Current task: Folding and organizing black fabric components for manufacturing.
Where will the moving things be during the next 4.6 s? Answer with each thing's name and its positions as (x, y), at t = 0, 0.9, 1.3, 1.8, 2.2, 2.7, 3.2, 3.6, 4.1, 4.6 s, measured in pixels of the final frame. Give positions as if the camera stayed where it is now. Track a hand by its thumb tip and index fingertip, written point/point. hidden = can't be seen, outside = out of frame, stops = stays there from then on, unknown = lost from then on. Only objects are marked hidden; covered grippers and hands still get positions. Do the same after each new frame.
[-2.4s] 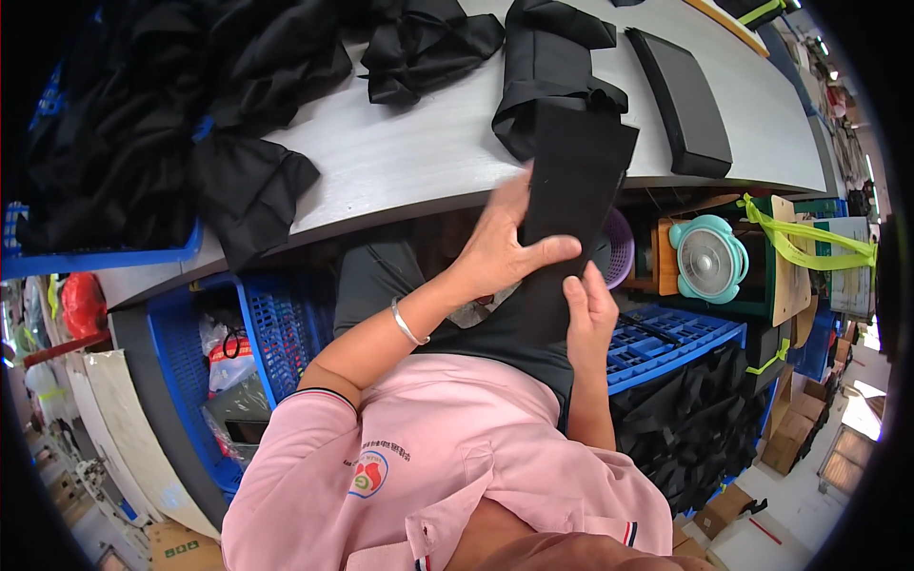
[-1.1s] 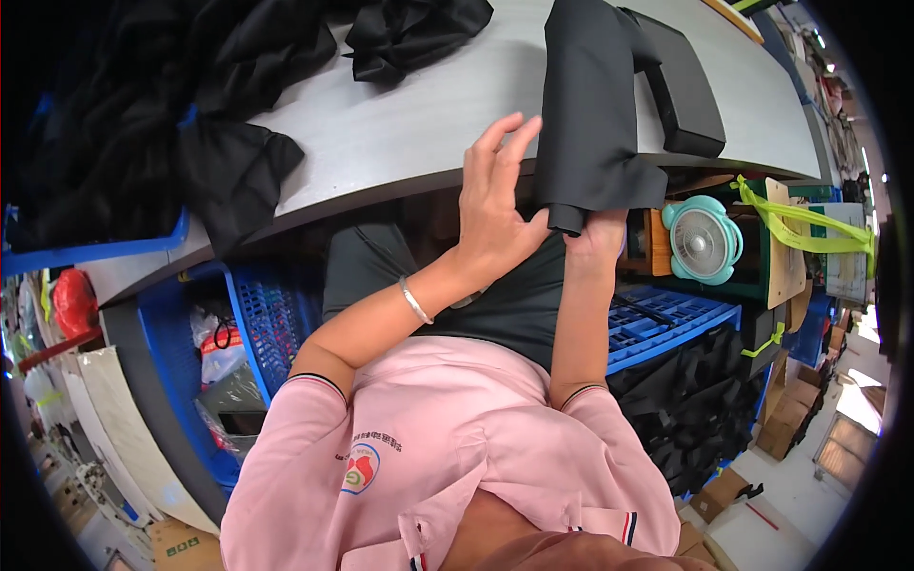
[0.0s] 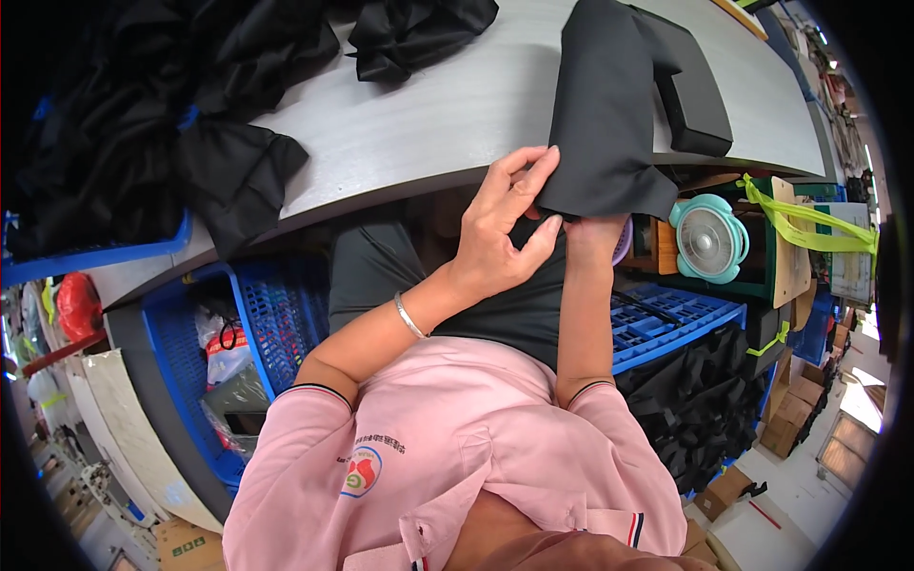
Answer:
black fabric cover with strap: (606, 117) (605, 119) (559, 132) (522, 182) (549, 254) (529, 252) (555, 264) (566, 241) (645, 314) hidden
left hand: (536, 208)/(564, 158) (522, 212)/(527, 222) (486, 204)/(486, 190) (487, 183)/(499, 177) (502, 221)/(518, 226) (519, 230)/(523, 218) (530, 251)/(535, 225) (538, 211)/(540, 193) (643, 289)/(644, 275) (602, 216)/(603, 205)
right hand: (613, 158)/(601, 138) (516, 185)/(521, 166) (507, 194)/(514, 184) (506, 294)/(503, 282) (597, 270)/(587, 252) (620, 284)/(618, 261) (573, 310)/(587, 285) (601, 341)/(619, 329) (633, 373)/(653, 351) (702, 500)/(702, 496)

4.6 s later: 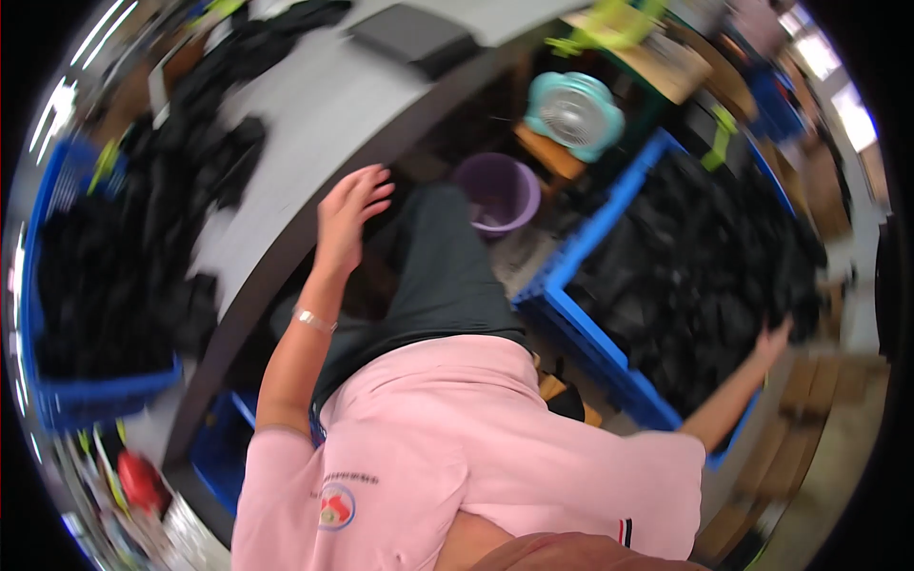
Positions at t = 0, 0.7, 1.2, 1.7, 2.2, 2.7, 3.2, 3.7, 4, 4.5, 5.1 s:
black fabric cover with strap: (233, 160) (268, 169) (253, 162) (298, 160) (338, 140) (354, 143) (340, 175) (362, 209) (376, 221) (415, 187) (357, 214)
left hand: (369, 175)/(382, 168) (258, 215)/(252, 206) (245, 203)/(234, 186) (287, 174)/(285, 168) (287, 153)/(286, 150) (350, 180)/(344, 181) (373, 220)/(365, 229) (317, 209)/(295, 196) (308, 206)/(315, 210) (361, 223)/(334, 195) (306, 183)/(319, 186)
right hand: (790, 316)/(789, 314) (366, 176)/(363, 144) (283, 176)/(271, 170) (312, 218)/(303, 206) (319, 183)/(307, 175) (361, 186)/(350, 173) (342, 186)/(332, 175) (325, 218)/(311, 207) (335, 224)/(320, 212) (356, 175)/(349, 168) (337, 225)/(338, 219)

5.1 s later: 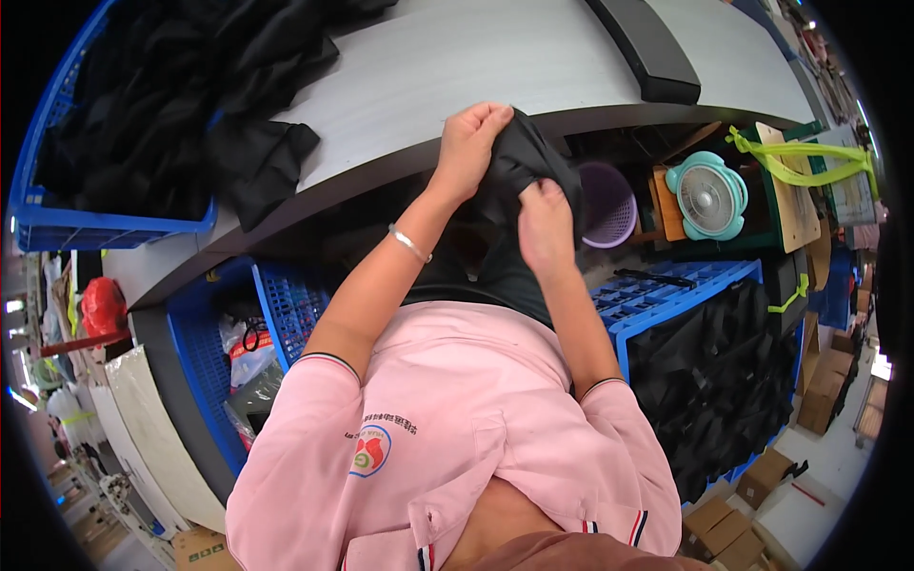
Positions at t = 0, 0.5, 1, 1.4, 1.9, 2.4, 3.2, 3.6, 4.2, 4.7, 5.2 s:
black fabric cover with strap: (526, 171) (455, 160) (545, 181) (503, 187) (423, 190) (438, 183) (440, 133) (439, 125) (417, 87) (461, 44) (476, 43)
left hand: (501, 108)/(510, 120) (449, 85)/(460, 100) (494, 167)/(521, 168) (515, 181)/(537, 157) (455, 89)/(455, 79) (484, 137)/(482, 124) (416, 150)/(438, 142) (402, 145)/(430, 142) (404, 116)/(422, 111) (405, 57)/(406, 51) (454, 63)/(471, 65)
right hand: (516, 175)/(513, 167) (544, 204)/(562, 172) (513, 112)/(500, 117) (433, 215)/(417, 200) (511, 196)/(508, 195) (558, 142)/(545, 123) (536, 143)/(533, 143) (547, 110)/(551, 118) (548, 41)/(546, 37) (531, 73)/(523, 73) (511, 93)/(512, 82)

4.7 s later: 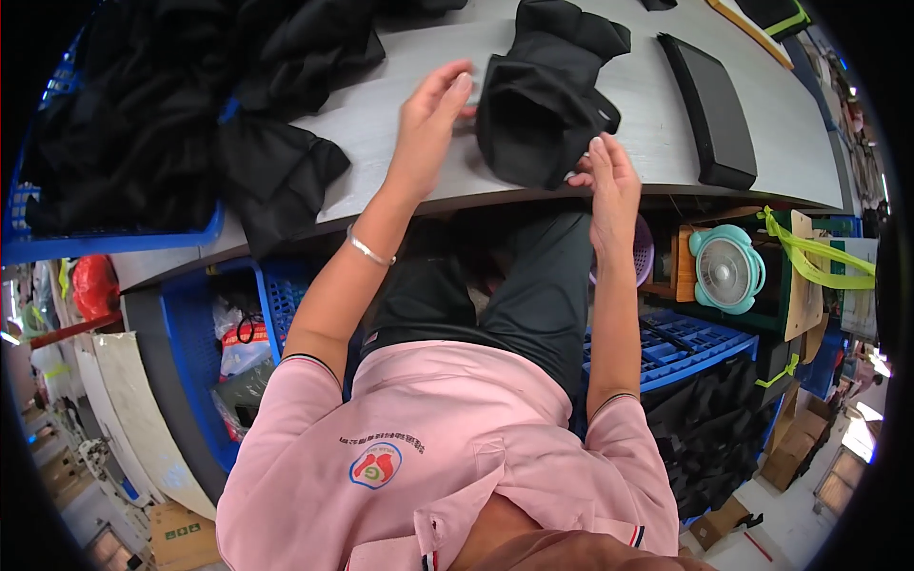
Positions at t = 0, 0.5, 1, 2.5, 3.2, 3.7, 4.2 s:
black fabric cover with strap: (547, 97) (571, 109) (565, 116) (559, 75) (541, 80) (571, 98) (587, 139)
flat black insert sheet: hidden hidden hidden (542, 210) (592, 232) (566, 267) hidden
left hand: (472, 87)/(472, 75) (530, 113)/(546, 118) (535, 146)/(533, 125) (563, 252)/(579, 220) (549, 150)/(549, 121) (520, 156)/(569, 117) (560, 253)/(623, 243)
right hand: (605, 139)/(594, 132) (577, 154)/(578, 137) (589, 145)/(584, 140) (579, 302)/(579, 300) (591, 291)/(598, 257) (586, 297)/(597, 257) (562, 250)/(572, 233)

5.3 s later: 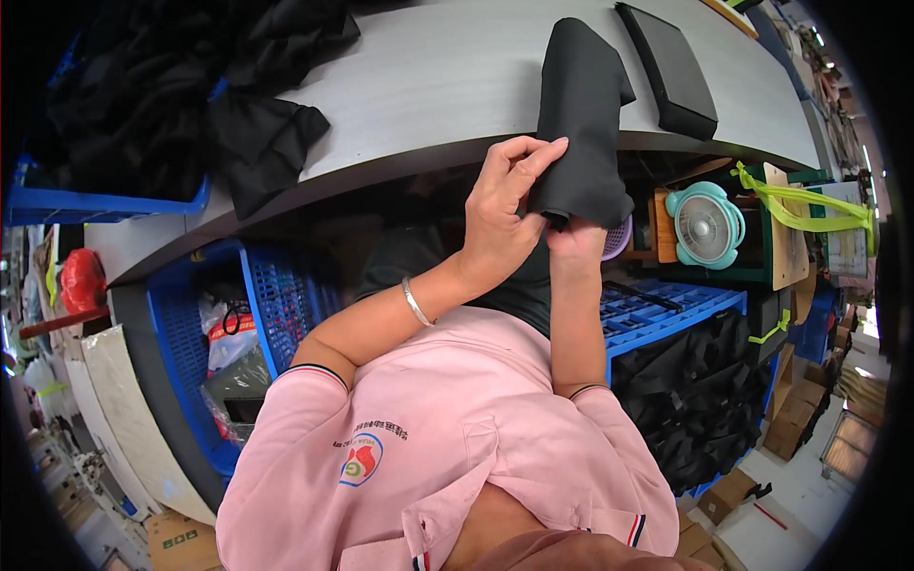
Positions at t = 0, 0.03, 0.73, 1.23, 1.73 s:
black fabric cover with strap: (583, 126) (582, 126) (548, 104) (551, 95) (550, 106)
left hand: (542, 193)/(565, 145) (542, 193)/(564, 145) (471, 166)/(482, 138) (509, 190)/(520, 202) (491, 198)/(501, 196)
right hand: (598, 167)/(580, 143) (597, 168)/(578, 144) (544, 161)/(541, 141) (500, 169)/(505, 142) (505, 179)/(514, 160)

